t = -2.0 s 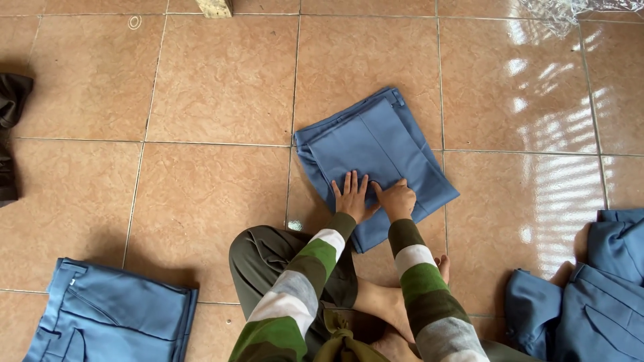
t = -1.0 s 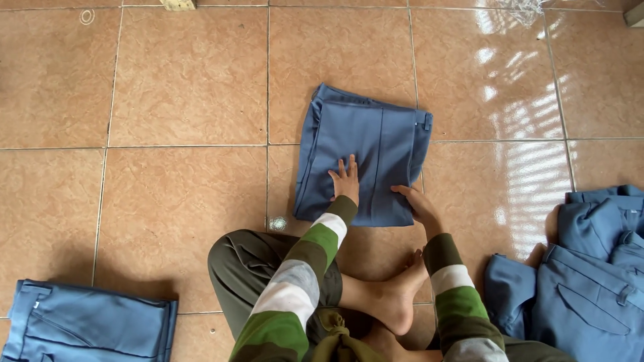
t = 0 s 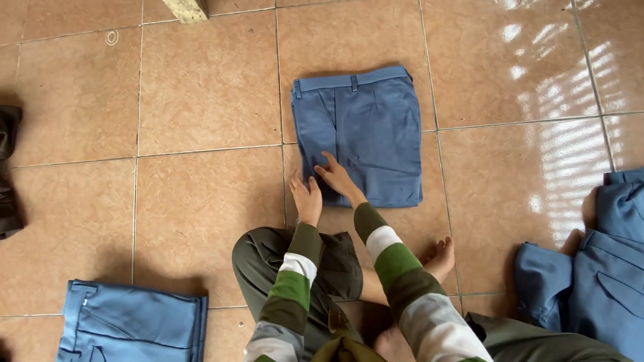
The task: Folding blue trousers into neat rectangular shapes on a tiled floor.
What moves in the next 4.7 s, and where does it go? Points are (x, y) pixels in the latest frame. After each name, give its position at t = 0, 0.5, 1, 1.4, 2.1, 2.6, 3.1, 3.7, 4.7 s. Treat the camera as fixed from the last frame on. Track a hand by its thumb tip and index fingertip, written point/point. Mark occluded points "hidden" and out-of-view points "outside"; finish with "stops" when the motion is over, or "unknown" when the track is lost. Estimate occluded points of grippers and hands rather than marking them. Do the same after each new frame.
folded blue trousers: (360, 139) (348, 144) (353, 151) (353, 155) (353, 155) (359, 155) (368, 162) (370, 168) outside
left hand: (313, 179)/(300, 169) (356, 195)/(325, 162) (353, 210)/(326, 167) (347, 181)/(332, 156) (343, 166)/(321, 142) (311, 160)/(289, 162) (332, 155)/(323, 159) (323, 152)/(319, 145) outside
right hand: (314, 169)/(322, 153) (380, 177)/(408, 170) (390, 195)/(422, 162) (347, 189)/(358, 167) (357, 168)/(368, 149) (395, 166)/(416, 165) (392, 159)/(410, 158) (399, 148)/(413, 147) (58, 361)/(82, 317)

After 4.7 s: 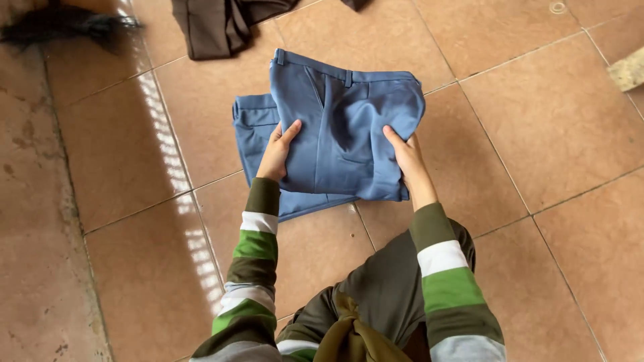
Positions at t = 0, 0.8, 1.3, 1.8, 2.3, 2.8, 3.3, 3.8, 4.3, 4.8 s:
folded blue trousers: (345, 131) (304, 148) (307, 149) stops
left hand: (299, 122)/(300, 119) (270, 174)/(244, 169) (278, 180)/(261, 161) (279, 180)/(261, 161) (277, 180)/(259, 162) (278, 179)/(261, 161) (278, 179)/(262, 161) (280, 180)/(262, 161) (304, 163)/(284, 140) (558, 232)/(573, 197)
right hand: (379, 124)/(395, 118) (335, 167)/(353, 153) (338, 166)/(363, 146) (297, 167)/(299, 144) (332, 140)/(344, 118) (321, 141)/(331, 119) (321, 134)/(340, 110) (318, 157)/(327, 133) (381, 176)/(403, 150) (589, 276)/outside

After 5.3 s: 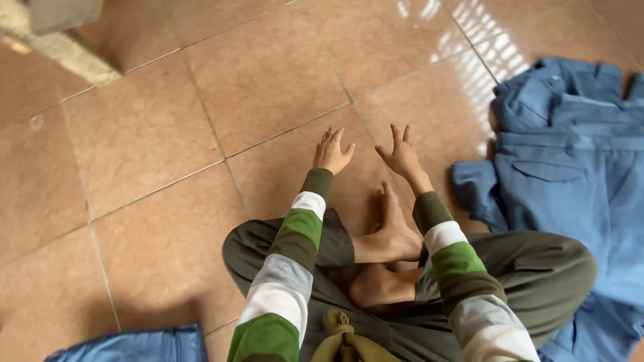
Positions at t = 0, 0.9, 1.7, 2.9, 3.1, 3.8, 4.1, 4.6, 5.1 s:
blue trousers with pocket flap: (579, 196) (599, 206) (546, 200) (405, 126) (350, 135) (327, 154) (344, 150) (324, 149) (318, 149)
left hand: (353, 146)/(342, 128) (484, 150)/(453, 140) (450, 146)/(445, 122) (322, 118)/(309, 106) (273, 119)/(266, 114) (294, 156)/(295, 143) (303, 180)/(304, 176) (287, 116)/(276, 116) (247, 127)/(255, 123)
right hand: (376, 148)/(393, 125) (497, 158)/(513, 134) (487, 161)/(535, 157) (370, 107)/(380, 102) (323, 128)/(331, 120) (322, 86)/(322, 86) (321, 123)/(331, 130) (303, 133)/(307, 136) (318, 129)/(303, 135)

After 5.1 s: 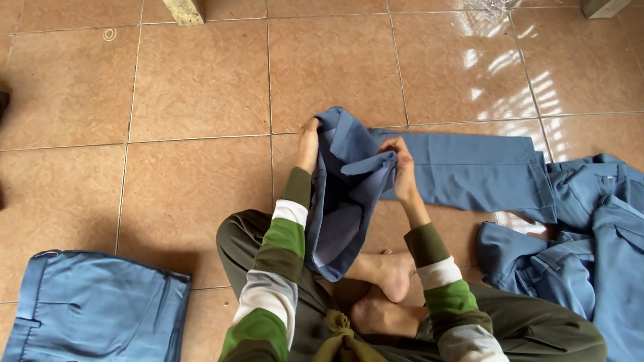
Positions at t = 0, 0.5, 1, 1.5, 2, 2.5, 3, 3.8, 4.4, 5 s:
blue trousers with pocket flap: (387, 169) (384, 168) (384, 164) (374, 153) (356, 155) (342, 134) (346, 157) (304, 140) (280, 133) (281, 134)
left hand: (318, 121)/(324, 120) (348, 119)/(348, 111) (355, 114)/(375, 99) (294, 61)/(299, 43) (219, 53)/(227, 57) (158, 62)/(148, 39) (309, 143)/(290, 122) (286, 171)/(264, 144) (343, 175)/(320, 151) (342, 175)/(318, 149)
right hand: (401, 151)/(379, 150) (381, 134)/(385, 123) (386, 149)/(383, 123) (371, 144)/(382, 137) (417, 177)/(416, 181) (542, 141)/(541, 133) (375, 160)/(380, 149) (418, 196)/(433, 187) (415, 175)/(425, 181) (433, 182)/(438, 185)

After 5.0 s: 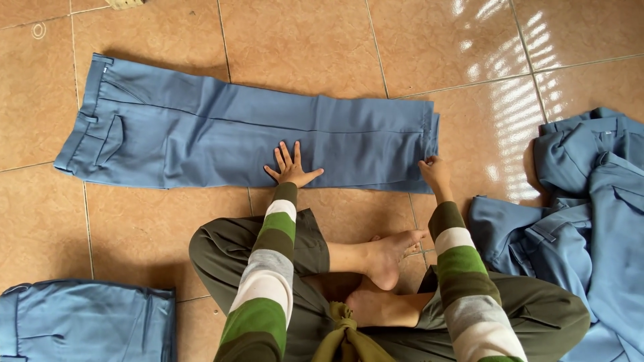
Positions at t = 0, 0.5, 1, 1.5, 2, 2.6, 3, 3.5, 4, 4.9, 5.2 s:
blue trousers with pocket flap: (252, 134) (251, 135) (254, 142) (254, 142) (254, 142) (254, 142) (254, 142) (260, 145) (248, 141) (257, 144) (292, 147)
left hand: (324, 168)/(295, 142) (323, 170)/(294, 143) (311, 160)/(291, 139) (307, 167)/(290, 147) (305, 167)/(287, 147) (307, 169)/(290, 150) (305, 170)/(288, 149) (308, 169)/(291, 149) (308, 168)/(291, 148) (310, 164)/(292, 139) (294, 173)/(267, 149)
right hand: (420, 162)/(425, 164) (424, 183)/(443, 172) (378, 178)/(388, 157) (322, 166)/(326, 147) (397, 157)/(412, 139) (307, 164)/(309, 144) (403, 142)/(420, 125) (437, 166)/(449, 173) (380, 153)/(399, 138) (384, 158)/(400, 142) (417, 156)/(435, 141)

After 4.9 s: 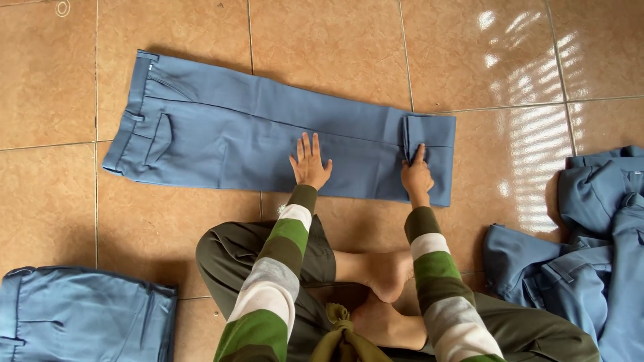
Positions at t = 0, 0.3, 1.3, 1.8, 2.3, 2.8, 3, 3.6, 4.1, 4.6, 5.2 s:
blue trousers with pocket flap: (280, 137) (314, 142) (291, 142) (284, 139) (283, 138) (283, 138) (283, 138) (283, 138) (285, 139) (298, 149) (344, 150)
left hand: (329, 161)/(314, 134) (313, 169)/(288, 142) (312, 165)/(292, 148) (301, 156)/(292, 146) (298, 168)/(299, 146) (306, 171)/(299, 146) (309, 170)/(299, 145) (310, 171)/(299, 147) (311, 171)/(299, 147) (348, 186)/(340, 160) (302, 165)/(281, 143)
right hand: (406, 161)/(424, 147) (440, 162)/(459, 149) (356, 153)/(369, 145) (301, 163)/(310, 141) (332, 166)/(339, 145) (394, 151)/(419, 142) (333, 152)/(345, 131) (402, 141)/(420, 127) (406, 157)/(415, 154) (353, 165)/(370, 148) (405, 167)/(426, 151)

